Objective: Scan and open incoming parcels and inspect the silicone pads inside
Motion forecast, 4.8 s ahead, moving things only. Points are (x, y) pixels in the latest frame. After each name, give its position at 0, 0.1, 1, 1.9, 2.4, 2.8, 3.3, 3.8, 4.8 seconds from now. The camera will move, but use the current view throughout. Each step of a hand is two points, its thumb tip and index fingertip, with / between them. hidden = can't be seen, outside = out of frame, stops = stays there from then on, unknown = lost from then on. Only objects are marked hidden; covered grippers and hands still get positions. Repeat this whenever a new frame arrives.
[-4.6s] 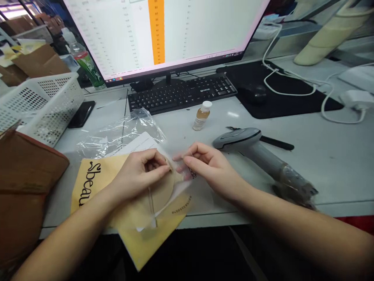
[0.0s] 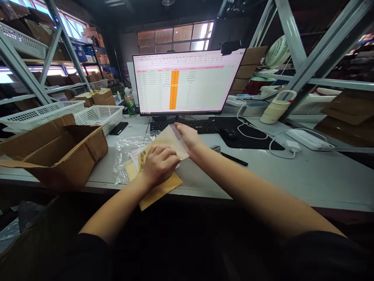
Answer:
yellow Sbeauty zip pouch: (164, 145) (159, 159) (159, 161) (207, 133) (167, 127) (139, 152) (134, 151) stops
beige silicone pads on clear sheet: hidden hidden (159, 162) (206, 150) (165, 130) hidden hidden hidden hidden
yellow Sbeauty zip pouch: (158, 187) (158, 187) (158, 187) (158, 187) (158, 187) (158, 187) (150, 185) (186, 170) (176, 186)
left hand: (178, 158)/(177, 162) (180, 160)/(176, 163) (164, 135)/(156, 139) (120, 122)/(131, 124) (146, 132)/(148, 130) (141, 169)/(138, 149) (149, 169)/(149, 159) (136, 149)/(151, 156) (172, 167)/(168, 169)
right hand: (174, 125)/(174, 128) (171, 130)/(173, 137) (171, 135)/(172, 137) (234, 80)/(236, 90) (186, 95)/(182, 101) (173, 169)/(174, 164) (159, 175)/(156, 172) (212, 172)/(205, 170) (175, 166)/(176, 172)

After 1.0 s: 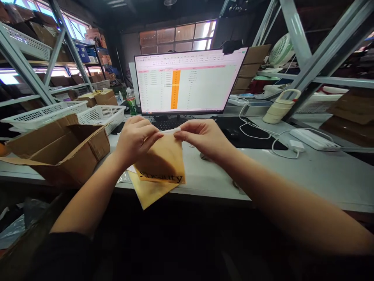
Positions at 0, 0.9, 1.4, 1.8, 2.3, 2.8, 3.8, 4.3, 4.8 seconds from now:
yellow Sbeauty zip pouch: (161, 158) (207, 131) (168, 126) (141, 151) (136, 150) stops
beige silicone pads on clear sheet: (161, 160) (207, 149) (167, 129) hidden hidden hidden hidden hidden hidden
yellow Sbeauty zip pouch: (152, 190) (152, 190) (152, 190) (152, 190) (151, 184) (186, 168) (177, 184) (180, 168) (176, 169)
tan silicone pad in white sealed packet: hidden hidden hidden hidden hidden (189, 179) (184, 175) (182, 174) (176, 173)
left hand: (165, 133)/(157, 138) (123, 121)/(133, 122) (148, 131)/(149, 129) (143, 168)/(140, 148) (150, 167)/(151, 158) (138, 148)/(153, 155) (173, 165)/(169, 167) (144, 160)/(141, 166) (159, 165)/(158, 165)
right hand: (172, 133)/(174, 135) (235, 79)/(237, 88) (188, 94)/(183, 100) (175, 168)/(175, 164) (160, 173)/(157, 171) (213, 170)/(206, 169) (176, 164)/(177, 171) (198, 142)/(199, 148) (199, 151)/(193, 139)

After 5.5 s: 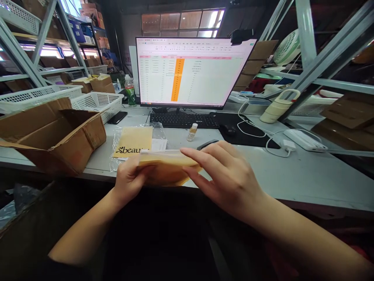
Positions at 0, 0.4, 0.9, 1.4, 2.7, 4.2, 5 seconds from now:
yellow Sbeauty zip pouch: (167, 167) (168, 172) (163, 156) (162, 154) (143, 153) (136, 152) (134, 151)
tan silicone pad in white sealed packet: (167, 173) (165, 176) (165, 159) (169, 154) (145, 154) (169, 153) (172, 152)
white instruction card with dashed outline: hidden hidden hidden hidden (177, 152) (185, 153) hidden
left hand: (150, 165)/(155, 162) (150, 166)/(156, 168) (144, 162)/(140, 161) (138, 147)/(135, 146) (128, 142)/(128, 139) (120, 137)/(121, 137) (163, 148)/(161, 124)
right hand: (187, 166)/(182, 153) (194, 169)/(183, 167) (196, 152)/(197, 161) (185, 145)/(183, 140) (181, 143)/(181, 136) (185, 145)/(185, 142) (188, 146)/(189, 141)

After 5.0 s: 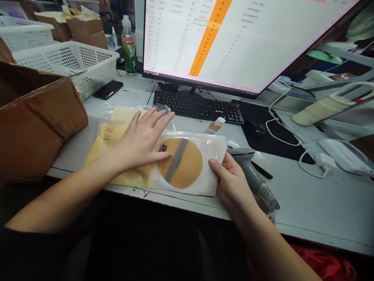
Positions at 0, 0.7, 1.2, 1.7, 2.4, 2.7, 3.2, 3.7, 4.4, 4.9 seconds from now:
yellow Sbeauty zip pouch: (123, 158) (129, 154) (140, 161) stops
tan silicone pad in white sealed packet: (182, 162) (181, 162) (183, 152) (183, 148) (182, 149) (188, 143) (186, 142) (186, 136) (179, 140) (178, 141)
white instruction card with dashed outline: hidden hidden hidden hidden hidden (201, 116) (201, 111) (192, 106) hidden hidden
left hand: (169, 154)/(173, 115) (163, 140)/(169, 127) (160, 138)/(152, 129) (160, 136)/(154, 127) (159, 132)/(160, 118) (163, 132)/(159, 125) (160, 135)/(162, 130) (161, 133)/(158, 138) (161, 133)/(158, 133) (159, 126)/(160, 128)
right hand: (209, 158)/(209, 146) (207, 157)/(204, 148) (211, 138)/(213, 125) (203, 132)/(208, 118) (202, 133)/(202, 129) (213, 128)/(209, 124) (210, 127)/(208, 124) (212, 127)/(210, 122) (204, 131)/(200, 127) (207, 131)/(200, 128)

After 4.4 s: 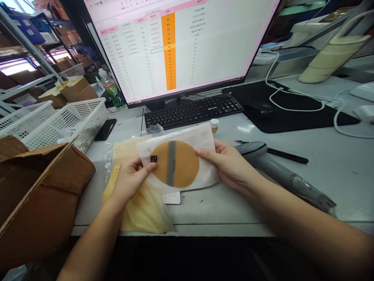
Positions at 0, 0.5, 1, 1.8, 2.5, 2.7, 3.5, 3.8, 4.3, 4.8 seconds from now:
left hand: (156, 163)/(155, 162) (151, 158)/(155, 156) (146, 155)/(148, 167) (153, 163)/(156, 158) (153, 164)/(155, 158) (154, 162)/(154, 161) (154, 161)/(155, 156) (151, 159)/(155, 157) (147, 156)/(151, 164) (145, 158)/(145, 158)
right hand: (195, 148)/(192, 142) (197, 148)/(193, 143) (196, 147)/(193, 142) (196, 146)/(192, 142) (196, 147)/(192, 142) (196, 146)/(193, 142) (196, 146)/(192, 144) (196, 146)/(191, 143) (196, 146)/(191, 143) (194, 156)/(188, 152)

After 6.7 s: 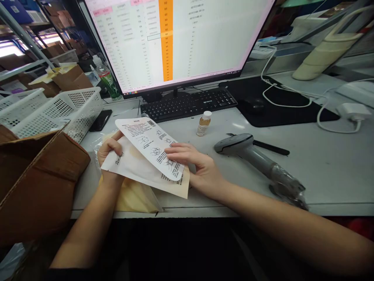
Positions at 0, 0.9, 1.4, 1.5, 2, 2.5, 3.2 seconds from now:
tan silicone pad in white sealed packet: (143, 170) (145, 164) (141, 165) (141, 167) (142, 176) (146, 173) (147, 178)
white instruction card with dashed outline: (152, 146) (162, 153) (199, 109) (198, 110) (185, 118) (175, 135) (177, 137)
left hand: (126, 146)/(119, 156) (136, 148)/(128, 159) (111, 145)/(107, 152) (112, 147)/(108, 152) (128, 141)/(124, 146) (132, 142)/(126, 146) (134, 142)/(130, 147)
right hand: (173, 166)/(165, 158) (167, 170)/(159, 148) (205, 129)/(196, 116) (205, 129)/(195, 117) (201, 127)/(191, 119) (204, 125)/(191, 123) (210, 123)/(195, 122)

